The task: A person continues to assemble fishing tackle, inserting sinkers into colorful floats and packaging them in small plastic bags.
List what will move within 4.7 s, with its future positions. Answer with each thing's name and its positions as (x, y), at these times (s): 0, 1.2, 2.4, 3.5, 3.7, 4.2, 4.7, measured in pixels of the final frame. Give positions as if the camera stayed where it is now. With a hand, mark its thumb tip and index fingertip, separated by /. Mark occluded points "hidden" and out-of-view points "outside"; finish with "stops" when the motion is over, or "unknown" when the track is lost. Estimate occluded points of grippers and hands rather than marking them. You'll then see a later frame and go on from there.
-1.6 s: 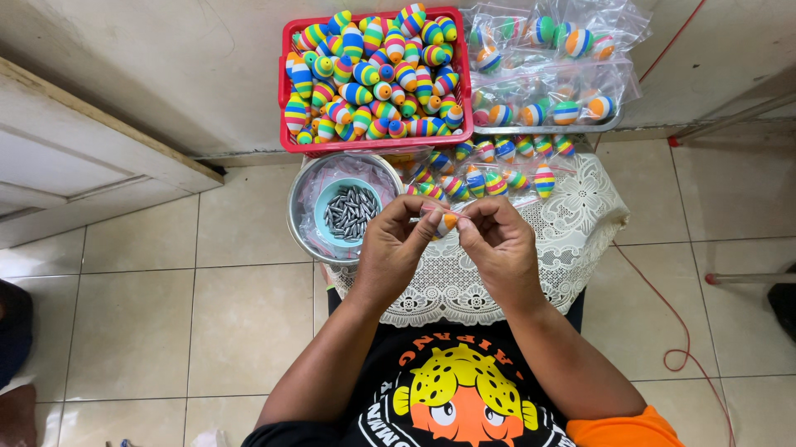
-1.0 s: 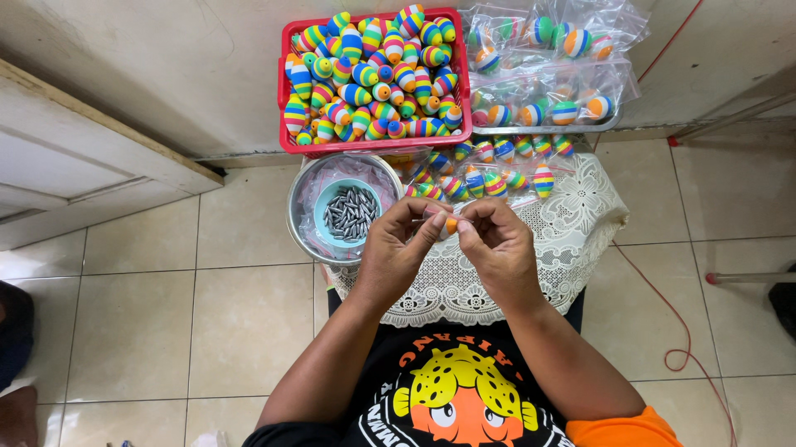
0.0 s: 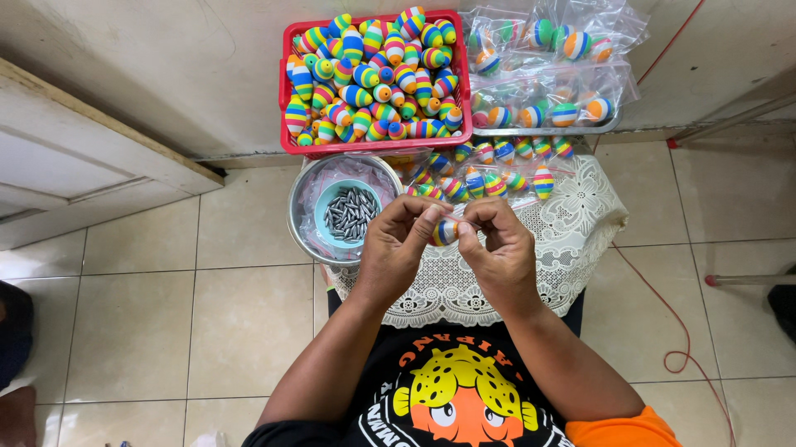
small clear zip bag containing a striped float: (444, 231) (441, 229) (438, 225) (590, 175) (577, 172) (563, 175) (563, 176)
left hand: (437, 210)/(443, 217) (442, 217)/(447, 216) (426, 205)/(428, 214) (467, 252)/(461, 234) (464, 253)/(460, 235) (463, 259)/(460, 240) (397, 239)/(396, 220)
right hand: (460, 225)/(464, 229) (448, 220)/(450, 223) (453, 235)/(459, 241) (602, 190)/(605, 190) (587, 190)/(589, 189) (570, 202)/(565, 194) (572, 202)/(570, 190)

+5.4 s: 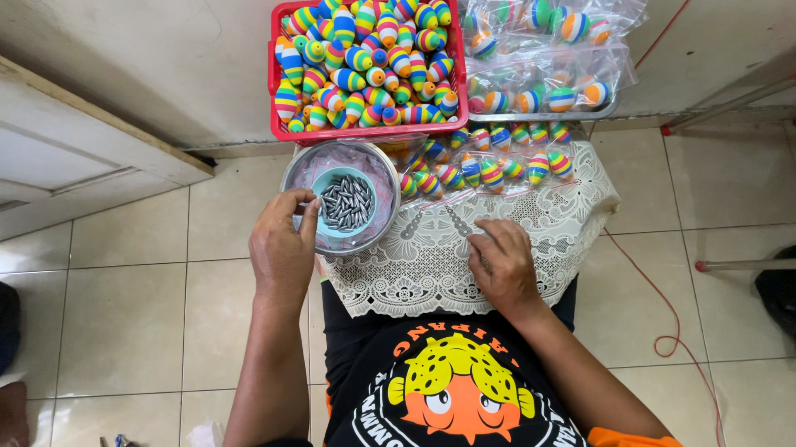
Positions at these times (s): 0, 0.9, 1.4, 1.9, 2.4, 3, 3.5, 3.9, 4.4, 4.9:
small empty clear zip bag: hidden hidden hidden hidden hidden (369, 154) (416, 210) (411, 193) (415, 197) (413, 216)
left hand: (316, 200)/(313, 202) (340, 158)/(339, 150) (348, 154)/(350, 152) (334, 152)/(339, 152) (337, 149)/(333, 151) (343, 160)/(339, 138) (415, 217)/(419, 183) (385, 202)/(383, 186) (392, 208)/(388, 193) (430, 243)/(405, 177)
right hand: (471, 244)/(469, 241) (463, 253)/(462, 247) (462, 252)/(461, 246) (461, 253)/(460, 247) (461, 252)/(459, 247) (459, 249)/(456, 243) (423, 201)/(419, 199) (468, 175)/(447, 170) (434, 202)/(432, 196) (432, 205)/(430, 229)

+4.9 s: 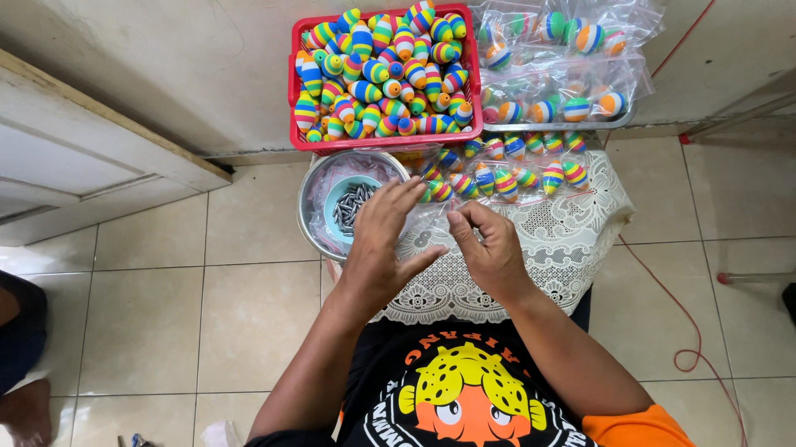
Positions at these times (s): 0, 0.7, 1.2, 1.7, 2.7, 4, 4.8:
small empty clear zip bag: (430, 221) (439, 226) (421, 238) (418, 244) (453, 213) (458, 225) (456, 232)
left hand: (448, 248)/(424, 183) (450, 241)/(457, 217) (417, 216)/(418, 204) (408, 225)/(412, 213) (448, 214)/(453, 208) (453, 225)/(457, 213) (458, 240)/(459, 212)
right hand: (449, 211)/(448, 234) (480, 216)/(467, 238) (423, 261)/(430, 246) (427, 268)/(433, 269) (473, 222)/(489, 200) (460, 229)/(469, 219) (454, 245)/(458, 234)

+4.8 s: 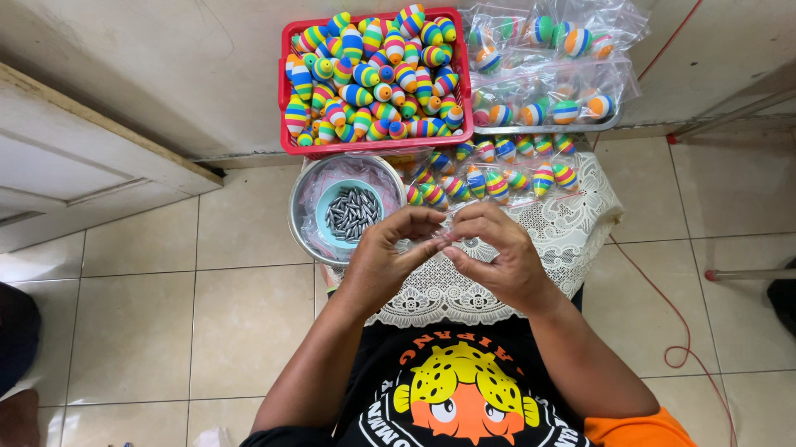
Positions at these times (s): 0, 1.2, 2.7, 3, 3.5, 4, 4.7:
small empty clear zip bag: (445, 236) (446, 227) (437, 240) (437, 240) (433, 245) (298, 230) (293, 226)
left hand: (447, 243)/(447, 216) (435, 242)/(407, 181) (446, 241)/(436, 210) (448, 248)/(438, 212) (448, 251)/(436, 220) (316, 233)/(298, 213) (307, 219)/(302, 212)
right hand: (444, 249)/(447, 238) (468, 226)/(461, 224) (430, 261)/(436, 244) (429, 259)/(433, 231) (424, 267)/(424, 236) (445, 246)/(448, 223) (426, 229)/(425, 220)

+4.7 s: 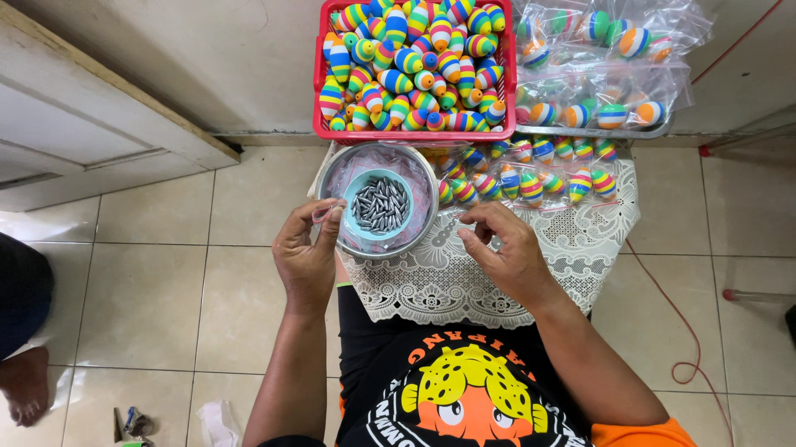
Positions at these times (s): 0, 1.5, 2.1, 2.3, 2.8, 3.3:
small empty clear zip bag: (325, 216) (369, 206) (359, 209) (354, 208) (347, 203) (379, 182)
left hand: (340, 210)/(335, 202) (383, 215)/(365, 185) (374, 218)/(360, 193) (372, 217)/(353, 187) (365, 211)/(345, 183) (398, 191)/(375, 154)
right hand: (460, 230)/(460, 221) (454, 190)/(459, 177) (347, 98)/(336, 92) (326, 106)/(321, 107) (332, 84)/(336, 84) (444, 191)/(448, 155)

